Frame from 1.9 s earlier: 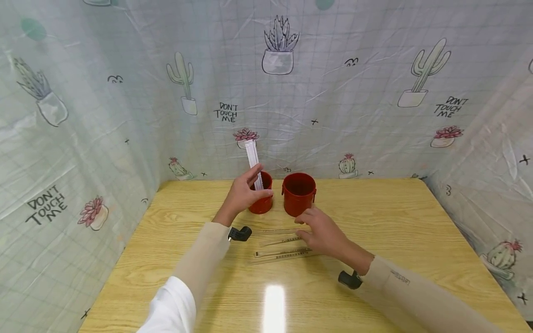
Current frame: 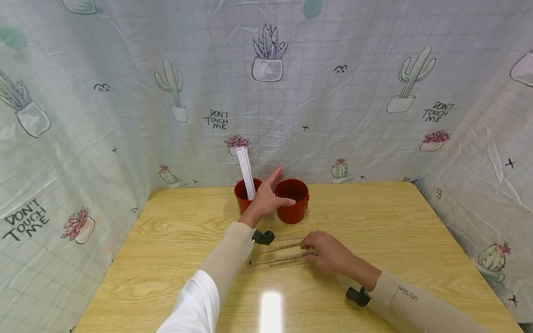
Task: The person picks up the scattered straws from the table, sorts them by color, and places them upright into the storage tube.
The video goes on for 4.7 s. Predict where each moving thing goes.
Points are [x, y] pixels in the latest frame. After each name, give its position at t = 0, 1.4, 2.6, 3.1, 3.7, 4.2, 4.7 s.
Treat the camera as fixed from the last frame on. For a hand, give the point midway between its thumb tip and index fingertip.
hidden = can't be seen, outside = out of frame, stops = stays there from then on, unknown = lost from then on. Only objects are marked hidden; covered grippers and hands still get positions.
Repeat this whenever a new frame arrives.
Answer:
brown paper-wrapped straw: [286, 264] [286, 264] [289, 267] [289, 271] [294, 223] [303, 201] [303, 167]
right hand: [301, 256] [302, 261] [305, 267] [314, 267] [310, 244] [308, 224] [304, 194]

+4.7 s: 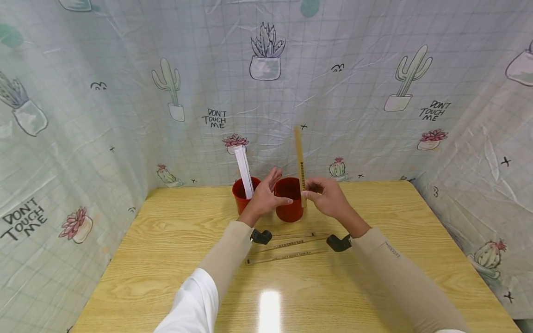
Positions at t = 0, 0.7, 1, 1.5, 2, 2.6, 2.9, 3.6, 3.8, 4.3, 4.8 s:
brown paper-wrapped straw: [301, 166] [293, 157] [290, 172] [287, 177] stops
brown paper-wrapped straw: [286, 237] [286, 237] [286, 237] [286, 237] [286, 237] [286, 237] [286, 237] [288, 237] [291, 231] [309, 174] [303, 157]
right hand: [301, 193] [294, 181] [294, 182] [300, 207] [300, 233] [295, 237] [298, 240] [314, 234] [321, 223] [311, 195] [301, 182]

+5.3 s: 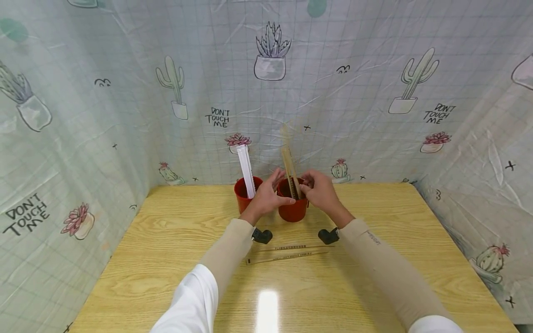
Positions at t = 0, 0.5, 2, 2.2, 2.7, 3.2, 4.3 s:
brown paper-wrapped straw: [291, 165] [286, 178] stops
brown paper-wrapped straw: [292, 247] [292, 247] [292, 247] [293, 250] [293, 244] [296, 235] [305, 184]
right hand: [299, 183] [304, 201] [303, 248] [306, 249] [315, 247] [317, 237] [305, 193]

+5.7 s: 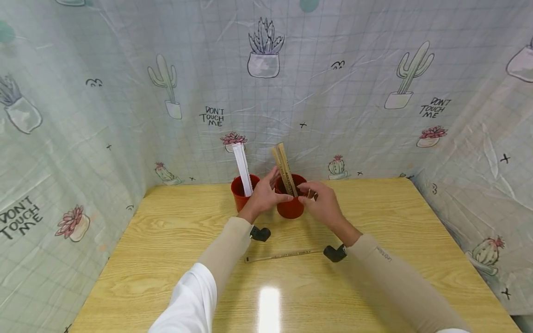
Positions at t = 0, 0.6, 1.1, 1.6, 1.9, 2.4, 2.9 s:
brown paper-wrapped straw with dark tip: [286, 254] [286, 254] [287, 258] [289, 262] [290, 256] [294, 231] [311, 169]
right hand: [296, 195] [293, 250] [295, 257] [302, 259] [307, 257] [312, 233] [308, 186]

